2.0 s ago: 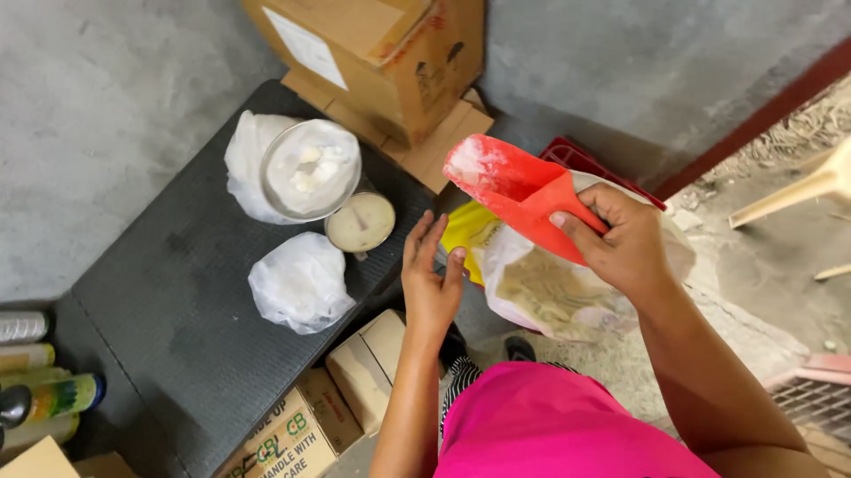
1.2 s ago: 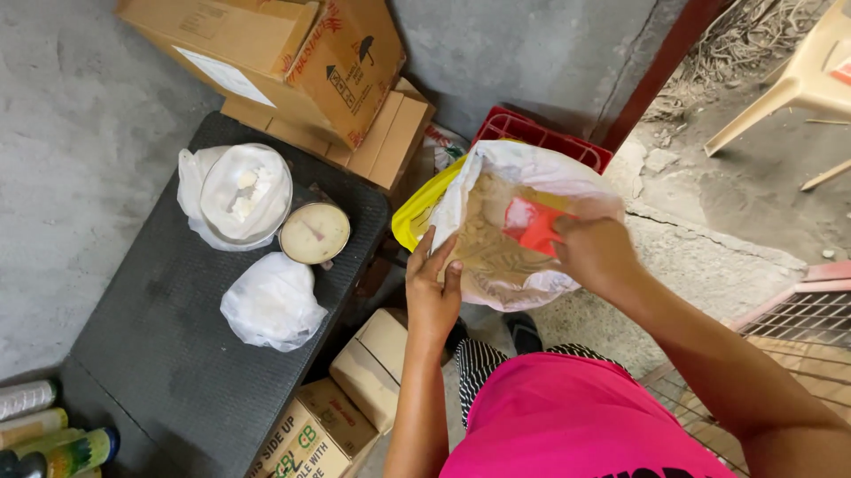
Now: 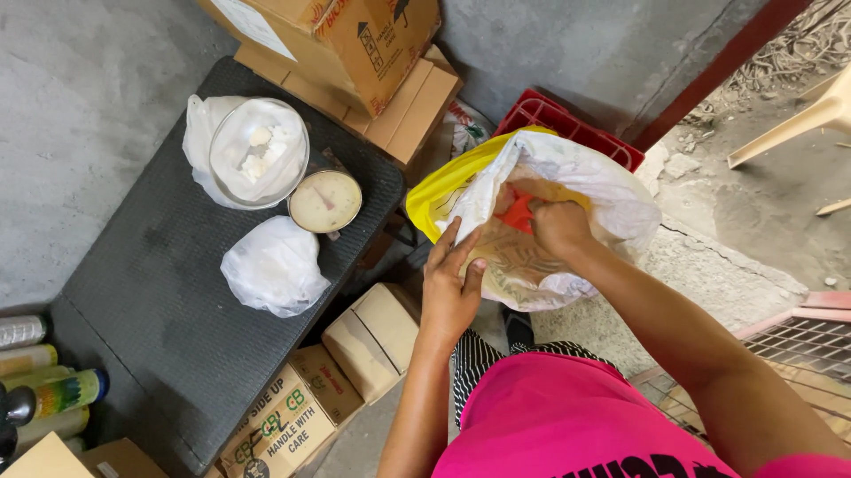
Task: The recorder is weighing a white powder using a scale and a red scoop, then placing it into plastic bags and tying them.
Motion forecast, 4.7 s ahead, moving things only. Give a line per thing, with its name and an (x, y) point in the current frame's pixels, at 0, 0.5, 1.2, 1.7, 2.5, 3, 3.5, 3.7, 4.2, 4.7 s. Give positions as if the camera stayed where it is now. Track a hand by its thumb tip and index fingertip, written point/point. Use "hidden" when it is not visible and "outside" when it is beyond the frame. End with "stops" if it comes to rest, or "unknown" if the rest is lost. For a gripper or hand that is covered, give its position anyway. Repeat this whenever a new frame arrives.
red plastic scoop: (520, 211) (530, 229) (457, 219) (284, 188) (229, 179) (298, 180) (443, 188) (526, 205) (547, 238) (507, 206)
left hand: (481, 263)/(477, 231) (478, 262)/(474, 231) (335, 236)/(320, 208) (239, 251)/(209, 230) (258, 251)/(228, 233) (232, 261)/(196, 240) (368, 245)/(345, 211) (416, 247)/(401, 210) (467, 257)/(444, 223) (456, 251)/(448, 224)
right hand: (535, 222)/(535, 215) (556, 241)/(562, 228) (500, 232)/(512, 217) (318, 192)/(320, 165) (252, 186)/(247, 181) (328, 188)/(340, 172) (484, 204)/(504, 201) (569, 232)/(582, 225) (571, 257)/(576, 240) (525, 222)/(525, 220)

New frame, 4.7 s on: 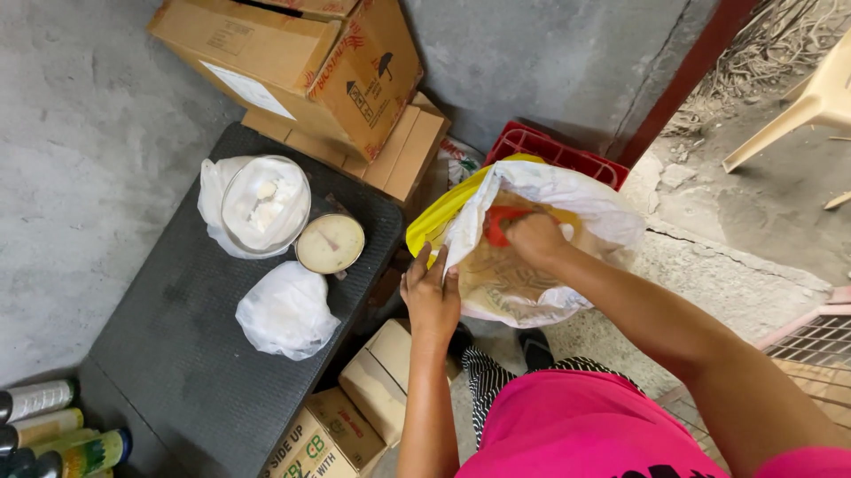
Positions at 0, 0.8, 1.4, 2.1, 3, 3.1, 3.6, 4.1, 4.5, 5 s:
red plastic scoop: (503, 226) (503, 232) (549, 261) (399, 254) (255, 230) (246, 235) (236, 229) (268, 231) (378, 246) (577, 245)
left hand: (454, 270)/(444, 247) (456, 267)/(447, 245) (452, 266)/(439, 244) (316, 296)/(303, 276) (262, 276)/(247, 262) (260, 274)/(245, 259) (261, 281)/(241, 265) (247, 318)/(212, 306) (351, 317)/(316, 292) (444, 291)/(423, 263)
right hand: (521, 239)/(521, 237) (520, 235)/(515, 225) (585, 269)/(590, 252) (434, 253)/(437, 243) (267, 223)/(255, 215) (255, 228)/(247, 222) (248, 225)/(256, 222) (294, 234)/(302, 214) (410, 248)/(417, 245) (623, 258)/(630, 256)

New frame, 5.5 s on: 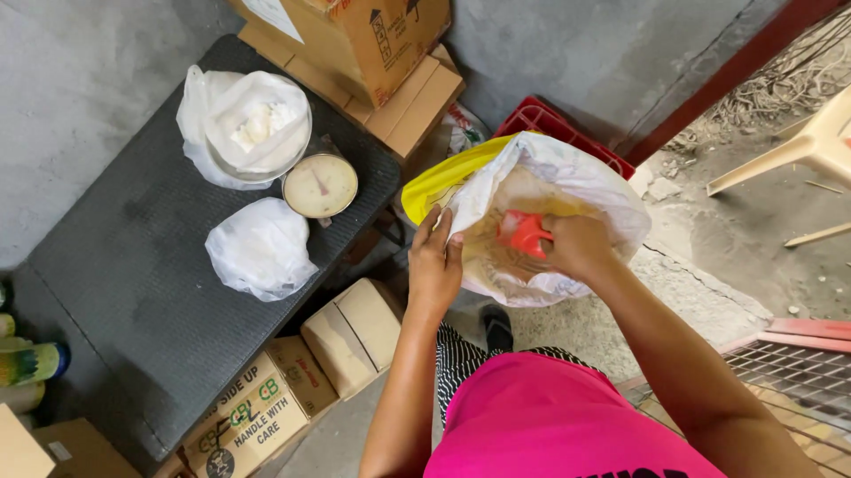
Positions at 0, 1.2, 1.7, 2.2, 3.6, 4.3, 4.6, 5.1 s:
red plastic scoop: (527, 234) (511, 239) (584, 246) (413, 150) (248, 119) (533, 191) (568, 251) (521, 271)
left hand: (458, 235)/(448, 209) (451, 235)/(440, 210) (405, 233)/(390, 206) (270, 207)/(249, 184) (239, 209)/(227, 190) (417, 228)/(391, 193) (487, 245)/(467, 204) (494, 288)/(474, 247)
right hand: (540, 244)/(544, 231) (530, 246)/(534, 231) (629, 251)/(631, 243) (452, 144)/(457, 138) (278, 121)/(274, 99) (571, 193)/(576, 193) (595, 257)/(602, 246) (531, 281)/(532, 263)

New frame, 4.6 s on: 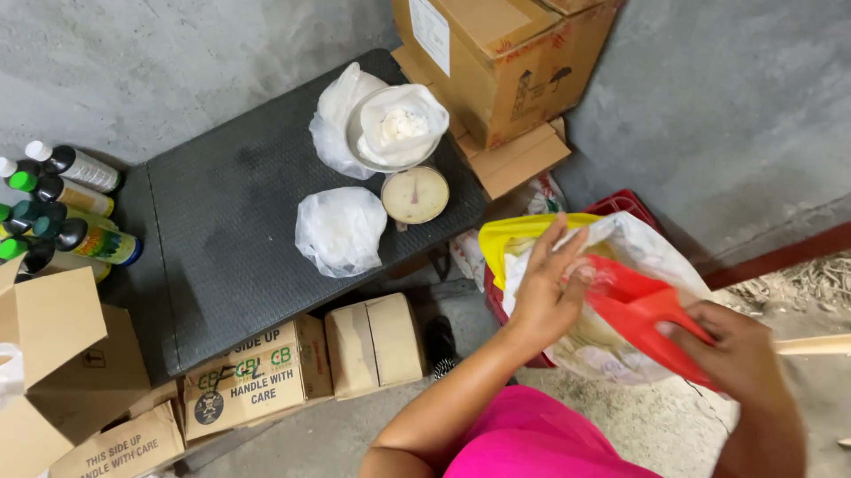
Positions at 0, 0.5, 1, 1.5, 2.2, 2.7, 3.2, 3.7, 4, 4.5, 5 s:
red plastic scoop: (641, 316) (581, 320) (560, 322) (560, 322) hidden hidden hidden hidden hidden hidden hidden
small clear plastic bag of white powder: (400, 126) (400, 126) (400, 126) (400, 126) (402, 137) (420, 119) (306, 175) (278, 281) (281, 279) (252, 274) (236, 267)
left hand: (586, 273)/(582, 231) (577, 312)/(575, 269) (466, 267)/(459, 232) (383, 191)/(370, 159) (395, 175)/(348, 101) (375, 101)/(373, 81) (225, 172)/(212, 155) (231, 295)/(223, 288) (244, 294)/(238, 286) (189, 267)/(179, 263) (154, 284)/(138, 282)
right hand: (667, 330)/(676, 323) (589, 332)/(594, 317) (498, 271)/(499, 263) (428, 181)/(427, 161) (426, 157)/(393, 75) (430, 83)/(429, 76) (307, 143)/(302, 138) (264, 263)/(262, 257) (270, 264)/(267, 258) (239, 259)/(233, 260) (249, 265)/(195, 229)

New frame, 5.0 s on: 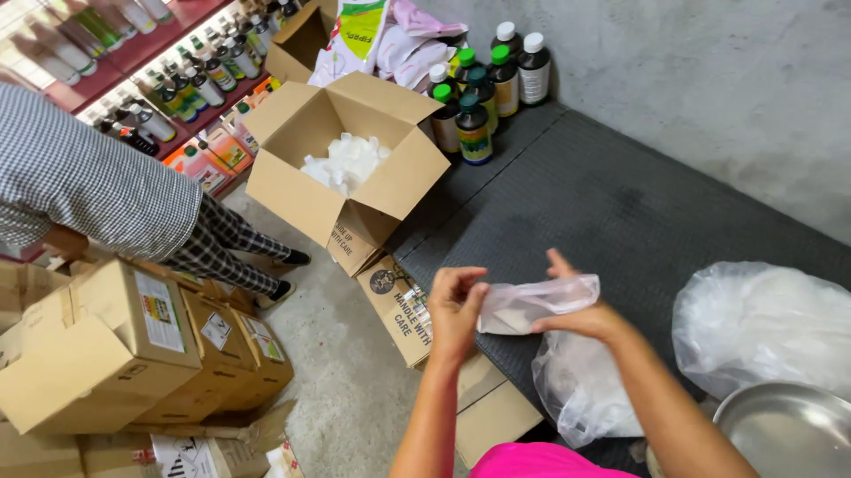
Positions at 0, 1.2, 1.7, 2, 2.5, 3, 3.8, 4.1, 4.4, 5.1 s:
small clear plastic bag of white powder: (528, 305) (517, 285) (519, 301) (521, 301) (503, 351) (514, 349) (520, 370) (532, 368) (572, 310) (519, 327)
left hand: (485, 285)/(482, 273) (519, 298)/(529, 278) (538, 318)/(523, 293) (524, 313)/(534, 311) (509, 328)/(515, 321) (523, 343)/(523, 344) (506, 355)/(497, 348) (505, 333)/(501, 327) (557, 308)/(560, 305) (501, 311)/(505, 307)
right hand: (536, 326)/(552, 252) (527, 327)/(523, 301) (508, 303)/(501, 300) (515, 280)/(519, 238) (524, 337)/(550, 346) (522, 330)/(511, 321) (551, 337)/(539, 349) (564, 356)/(548, 367) (507, 371)/(497, 378) (528, 330)/(526, 323)

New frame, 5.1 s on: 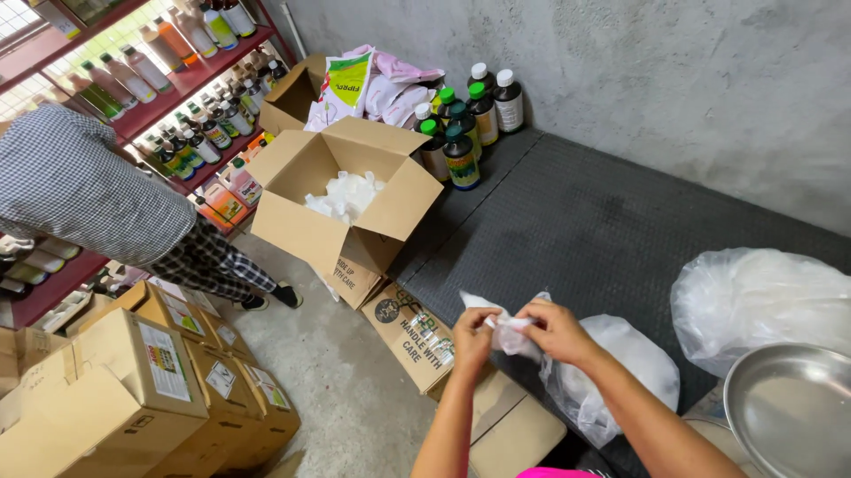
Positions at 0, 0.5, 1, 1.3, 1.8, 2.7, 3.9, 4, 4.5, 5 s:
small clear plastic bag of white powder: (512, 332) (521, 319) (500, 311) (490, 308) (500, 313) (501, 328) (513, 330) (508, 322) (488, 326) (392, 348)
left hand: (494, 317)/(497, 313) (506, 319)/(511, 323) (493, 319)/(500, 319) (488, 316)/(494, 315) (494, 318)/(491, 319) (495, 317)/(498, 321) (499, 332)/(495, 322) (503, 334)/(494, 319) (482, 341)/(477, 324) (390, 359)/(392, 342)
right hand: (521, 330)/(519, 324) (539, 294)/(536, 284) (504, 336)/(504, 327) (492, 325)/(493, 320) (498, 320)/(503, 320) (510, 318)/(514, 317) (510, 319)/(509, 321) (506, 307)/(506, 311) (478, 325)/(477, 327) (378, 345)/(378, 348)

